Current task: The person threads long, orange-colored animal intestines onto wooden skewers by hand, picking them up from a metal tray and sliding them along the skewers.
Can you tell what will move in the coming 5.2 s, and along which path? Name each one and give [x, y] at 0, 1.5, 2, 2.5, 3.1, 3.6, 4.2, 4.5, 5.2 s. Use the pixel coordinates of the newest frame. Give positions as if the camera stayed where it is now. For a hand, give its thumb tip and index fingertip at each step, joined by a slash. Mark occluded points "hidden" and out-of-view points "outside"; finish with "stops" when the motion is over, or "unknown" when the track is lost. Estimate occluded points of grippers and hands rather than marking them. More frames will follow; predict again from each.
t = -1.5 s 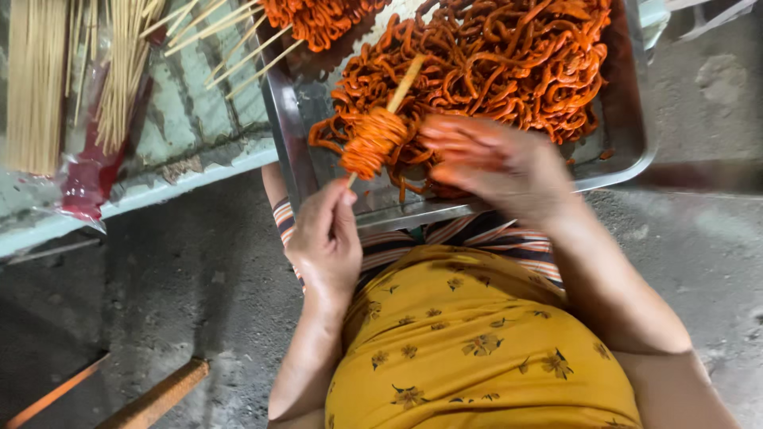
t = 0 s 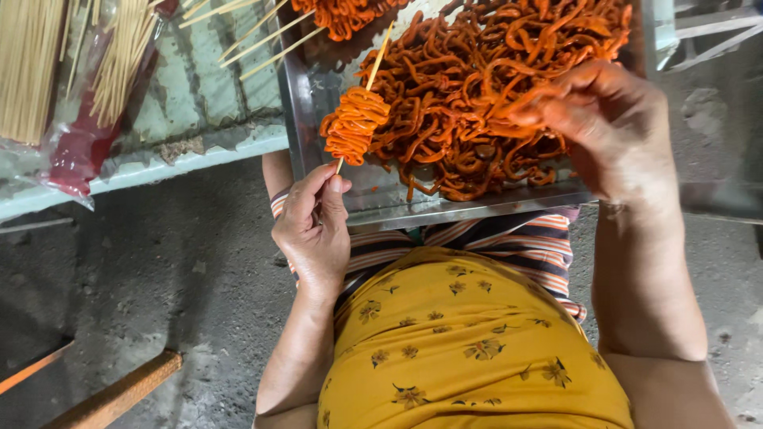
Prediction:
wooden skewer with coiled orange intestines: [356, 122] [370, 125] [373, 127] [377, 131] [436, 162] [434, 161] [427, 163] [424, 164] [410, 157]
long orange intestine strand: [510, 119] [516, 120] [542, 123] [532, 111] [502, 123] [501, 115] [497, 116] [492, 110] [477, 110]
left hand: [338, 179]/[331, 167] [348, 179]/[342, 168] [350, 178]/[344, 168] [353, 182]/[348, 170] [385, 205]/[382, 194] [382, 206]/[379, 193] [374, 210]/[374, 195] [377, 217]/[373, 199] [364, 208]/[360, 195]
right hand: [558, 109]/[557, 84] [546, 148]/[537, 102] [561, 134]/[563, 99] [564, 112]/[573, 86] [530, 96]/[516, 82] [525, 91]/[509, 77] [516, 99]/[503, 87] [501, 112]/[492, 87] [485, 137]/[502, 115]

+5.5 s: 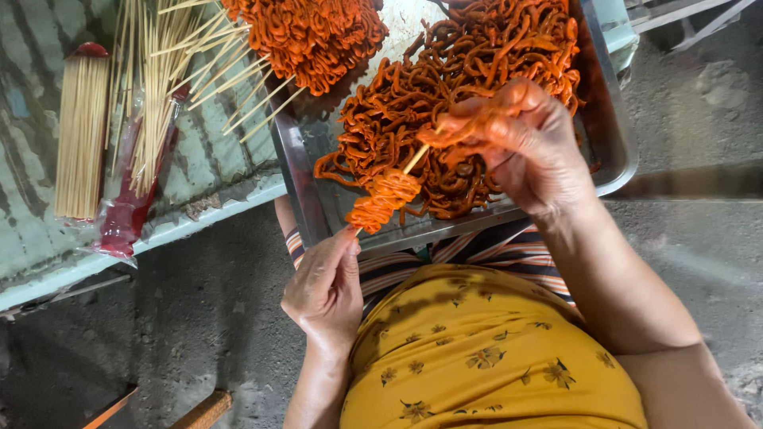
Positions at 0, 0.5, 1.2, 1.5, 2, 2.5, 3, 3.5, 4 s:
long orange intestine strand: [465, 129] [464, 131] [464, 140] [458, 131] [460, 138] [441, 141] [448, 141] [434, 131] [433, 136]
right hand: [494, 128]/[500, 109] [480, 115]/[467, 100] [476, 129]/[472, 111] [491, 109]/[468, 108] [475, 113]/[456, 106] [466, 129]/[448, 116] [467, 123]/[446, 121] [480, 116]/[473, 124] [468, 113]/[458, 104]

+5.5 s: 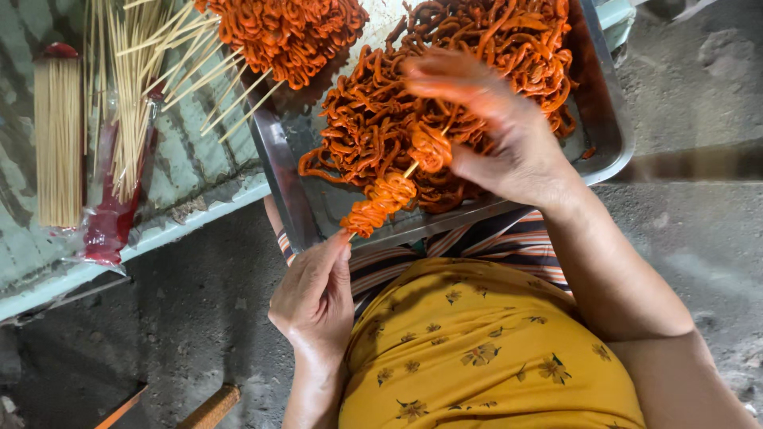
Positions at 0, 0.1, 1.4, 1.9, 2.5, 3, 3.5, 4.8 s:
wooden skewer with coiled orange intestines: [389, 195] [388, 198] [390, 189] [389, 194] [383, 177] [389, 183] stops
long orange intestine strand: [430, 147] [429, 151] [433, 142] [429, 148] [420, 124] [425, 130] stops
left hand: [345, 244]/[338, 233] [344, 245]/[335, 235] [348, 240]/[341, 228] [345, 246]/[340, 233] [351, 230]/[343, 220] [353, 233]/[346, 222] stops
right hand: [447, 153]/[434, 102] [436, 158]/[412, 119] [465, 115]/[453, 104] [456, 131]/[449, 117] [457, 112]/[440, 93] [459, 121]/[456, 102] [459, 125]/[457, 106] [451, 116]/[447, 94]

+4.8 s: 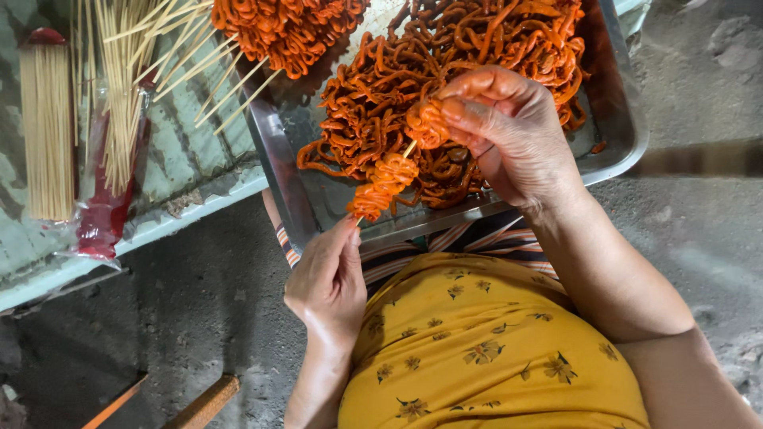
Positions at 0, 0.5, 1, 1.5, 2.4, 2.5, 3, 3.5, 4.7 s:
wooden skewer with coiled orange intestines: [391, 178] [394, 171] [391, 150] [408, 137] [409, 138] [410, 138] [404, 146] stops
long orange intestine strand: [427, 124] [426, 130] [414, 119] [429, 105] [432, 106] [433, 107] [423, 115] [411, 132] [422, 128]
left hand: [357, 231]/[349, 219] [359, 227]/[352, 211] [356, 209]/[348, 200] [366, 211]/[360, 197] [370, 211]/[362, 201] [371, 211]/[363, 200] [371, 211]/[362, 199] [370, 211]/[362, 201] [373, 207]/[369, 195]
right hand: [458, 107]/[454, 84] [442, 114]/[419, 106] [430, 133]/[414, 91] [407, 160]/[404, 126] [420, 137]/[416, 124] [417, 144]/[418, 130] [459, 86]/[425, 75] [420, 114]/[398, 111] [463, 145]/[463, 88]

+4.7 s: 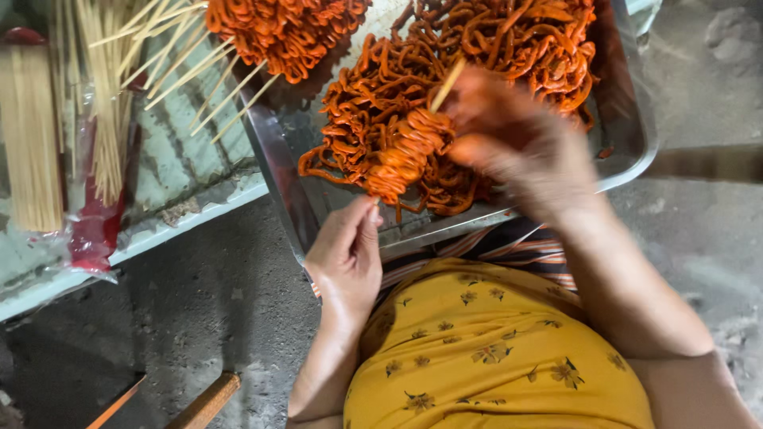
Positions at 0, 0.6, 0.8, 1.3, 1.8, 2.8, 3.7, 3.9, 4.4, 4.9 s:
wooden skewer with coiled orange intestines: [409, 149] [343, 109] [349, 109] [340, 113] [342, 114] [344, 111] [344, 124] [350, 125] [364, 132] [390, 157]
long orange intestine strand: [426, 129] [347, 79] [355, 81] [346, 86] [346, 85] [348, 80] [349, 94] [356, 97] [373, 108] [404, 138]
long orange intestine strand: hidden hidden [406, 151] [439, 154] [532, 119] [472, 62] [428, 113] [437, 136] [498, 107] [466, 128]
left hand: [375, 210]/[372, 197] [332, 182]/[322, 165] [337, 181]/[327, 165] [331, 178]/[322, 162] [333, 180]/[323, 165] [336, 184]/[326, 169] [334, 193]/[324, 178] [338, 196]/[328, 181] [344, 196]/[337, 182] [352, 213]/[347, 202]
right hand: [468, 147]/[467, 88] [484, 166]/[478, 146] [419, 173]/[393, 152] [485, 159]/[481, 144] [533, 104]/[521, 94] [495, 110]/[497, 92] [452, 155]/[426, 112] [489, 182]/[450, 121] [565, 118]/[547, 91] [500, 116]/[486, 91]

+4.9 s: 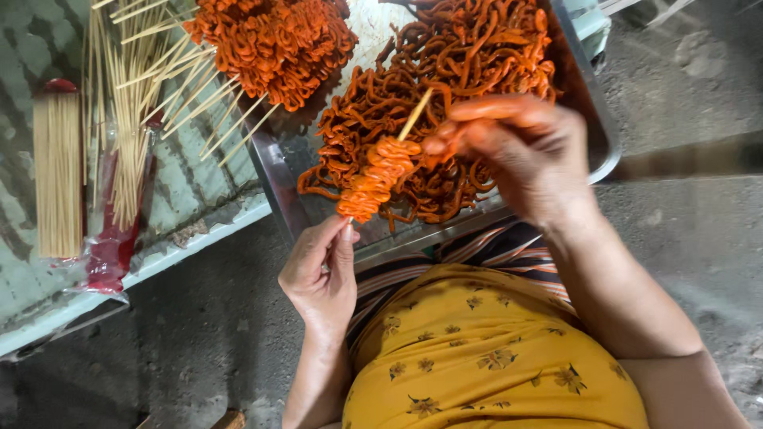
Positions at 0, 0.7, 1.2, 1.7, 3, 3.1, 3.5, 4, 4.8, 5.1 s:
wooden skewer with coiled orange intestines: [380, 174] [395, 185] [392, 187] [385, 189] [394, 186] [393, 188] [389, 187] [390, 185] [386, 186] [391, 192]
long orange intestine strand: [392, 156] [409, 169] [407, 170] [401, 173] [409, 169] [408, 171] [405, 171] [404, 168] [401, 166] [407, 175]
long orange intestine strand: [444, 143] [457, 136] [458, 136] [446, 143] [455, 117] [454, 119] [453, 124] [448, 123] [435, 116] [444, 134]
right hand: [473, 131]/[459, 110] [467, 114]/[457, 104] [467, 109]/[455, 107] [450, 131]/[444, 123] [479, 108]/[469, 105] [476, 111]/[470, 104] [470, 120]/[463, 109] [476, 102]/[462, 94] [453, 123]/[455, 110] [467, 126]/[468, 109]

